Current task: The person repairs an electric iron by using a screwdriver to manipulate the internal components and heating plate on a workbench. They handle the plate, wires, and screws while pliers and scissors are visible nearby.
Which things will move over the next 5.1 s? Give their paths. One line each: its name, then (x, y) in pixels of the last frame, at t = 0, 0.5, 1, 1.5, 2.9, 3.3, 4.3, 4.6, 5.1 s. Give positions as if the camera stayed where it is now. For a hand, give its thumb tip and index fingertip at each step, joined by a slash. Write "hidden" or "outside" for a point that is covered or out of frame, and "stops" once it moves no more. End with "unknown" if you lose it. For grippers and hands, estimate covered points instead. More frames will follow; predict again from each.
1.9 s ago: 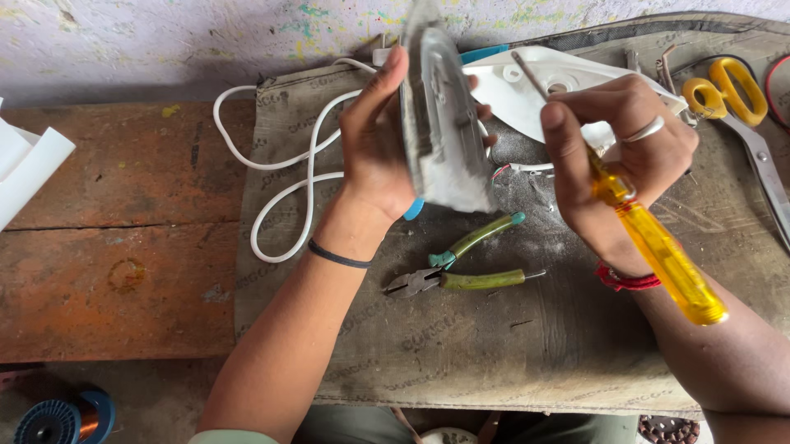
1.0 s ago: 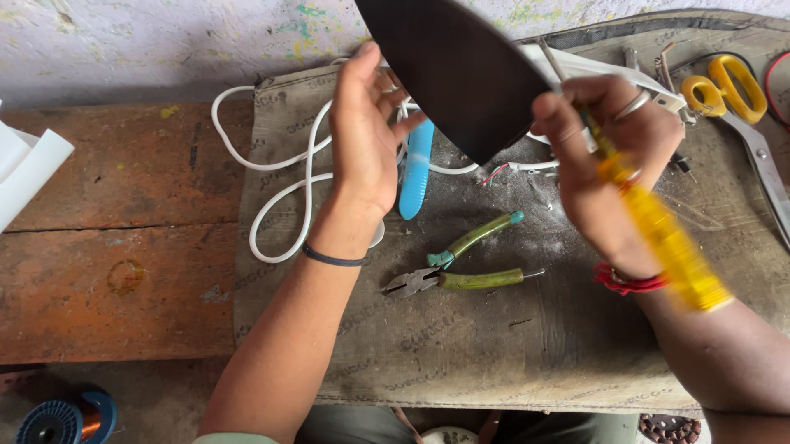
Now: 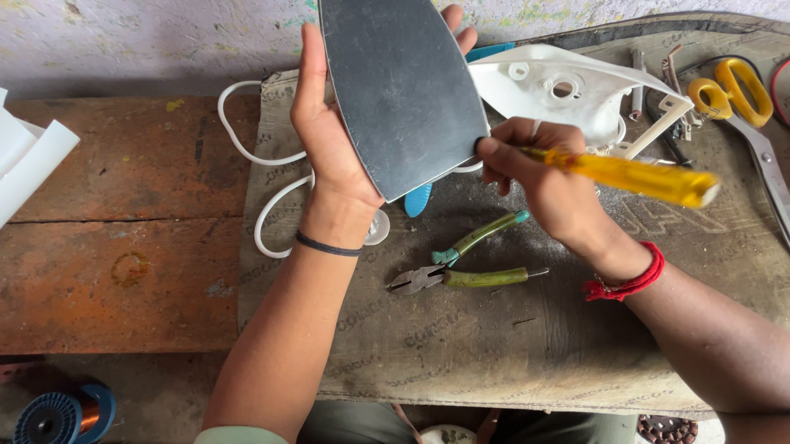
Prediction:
metal iron soleplate: (402, 84) (415, 95) (415, 101) (416, 101) (421, 102) (423, 105) (418, 104) (414, 104) (407, 97)
yellow-handled screwdriver: (580, 164) (556, 259) (549, 244) (573, 197) (576, 216) (563, 241) (587, 205) (588, 204) (568, 223)
left hand: (303, 32)/(417, 10) (327, 40)/(432, 30) (329, 43)/(435, 33) (330, 41)/(436, 32) (341, 42)/(438, 36) (346, 43)/(439, 39) (340, 47)/(433, 37) (338, 47)/(431, 37) (331, 38)/(408, 43)
right hand: (484, 145)/(480, 157) (486, 193)/(490, 191) (477, 198)/(481, 192) (492, 174)/(489, 169) (485, 183)/(482, 178) (472, 196)/(473, 191) (490, 178)/(492, 177) (492, 174)/(491, 173) (488, 169)/(488, 155)

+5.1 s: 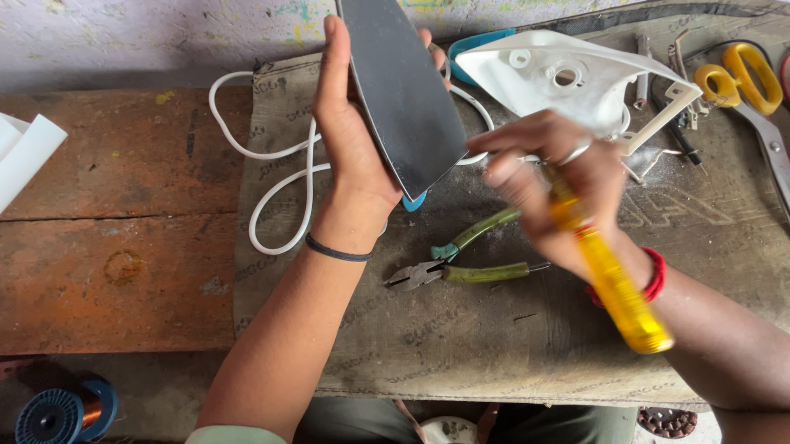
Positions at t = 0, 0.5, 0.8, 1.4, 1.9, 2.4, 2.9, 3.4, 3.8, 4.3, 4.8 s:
metal iron soleplate: (401, 86) (417, 71) (454, 41) (389, 78) (375, 76) (390, 81) (389, 82) (385, 81) (385, 79) (387, 80) (392, 85)
yellow-handled screwdriver: (571, 220) (541, 231) (648, 103) (627, 158) (584, 219) (555, 226) (569, 227) (557, 250) (552, 259) (555, 261) (562, 248)
left hand: (318, 23)/(402, 28) (355, 35)/(387, 15) (294, 25)/outside (264, 25)/outside (245, 22)/outside (281, 23)/outside (286, 24)/(396, 4) (274, 25)/outside (269, 23)/outside (272, 26)/(391, 1) (290, 21)/(403, 1)
right hand: (488, 162)/(488, 147) (494, 154)/(499, 143) (559, 67)/(550, 85) (564, 83)/(553, 61) (498, 150)/(494, 147) (474, 160)/(480, 151) (491, 161)/(488, 160) (471, 191)/(477, 196) (471, 191)/(473, 194) (471, 193)/(471, 192) (481, 179)/(474, 174)

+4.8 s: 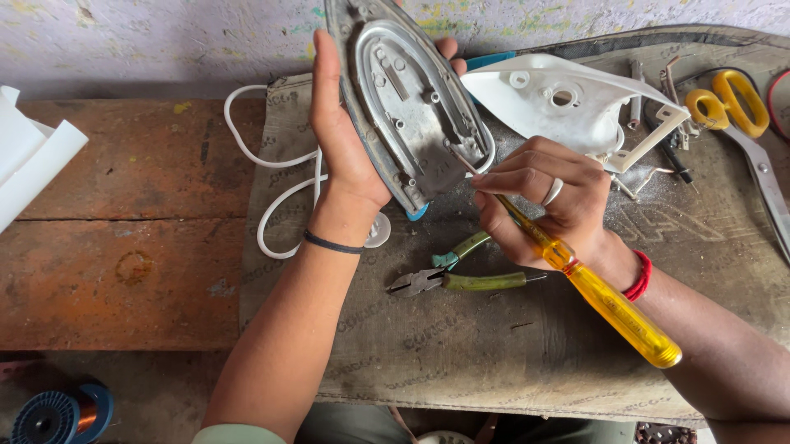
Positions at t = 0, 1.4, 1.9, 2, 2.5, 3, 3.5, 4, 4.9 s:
metal iron soleplate: (404, 101) (430, 109) (432, 93) (427, 95) (434, 81) (432, 91) (444, 94) (445, 95) (442, 102)
yellow-handled screwdriver: (562, 258) (608, 203) (604, 186) (600, 186) (636, 169) (585, 148) (562, 169) (580, 166) (550, 166)
left hand: (312, 40)/(417, 25) (349, 21)/(456, 2) (347, 7)/outside (344, 6)/outside outside (364, 2)/outside (381, 0)/(476, 0) (375, 2)/outside (376, 12)/(465, 7)
right hand: (486, 191)/(480, 186) (528, 129)/(531, 131) (541, 119)/(544, 114) (537, 122)/(543, 116) (568, 92)/(572, 102) (540, 71)/(552, 72) (511, 94)/(527, 98) (519, 94)/(523, 97) (494, 108)/(506, 105)

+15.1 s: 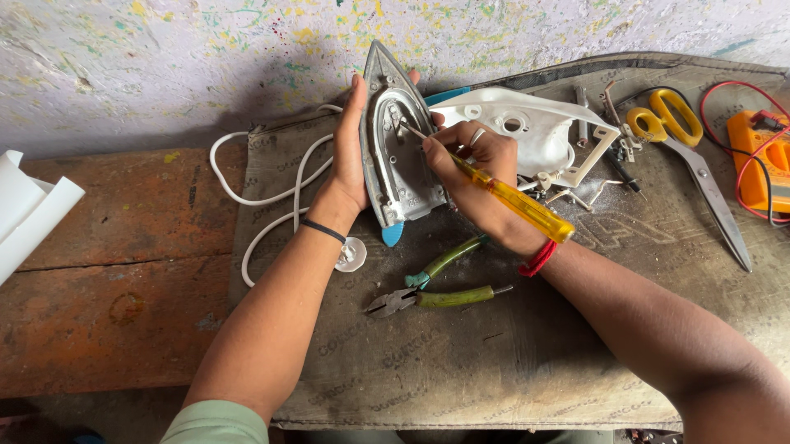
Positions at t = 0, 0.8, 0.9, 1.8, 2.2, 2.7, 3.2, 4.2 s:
yellow-handled screwdriver: (484, 180) (483, 185) (483, 186) (493, 188) (497, 195) (495, 194) (497, 190) (489, 188)
right hand: (428, 143)/(432, 146) (426, 145)/(433, 142) (425, 144)/(432, 144) (437, 143)/(444, 153) (434, 159)/(443, 169) (435, 152)/(442, 162) (434, 150)/(443, 161) (426, 149)/(434, 160)

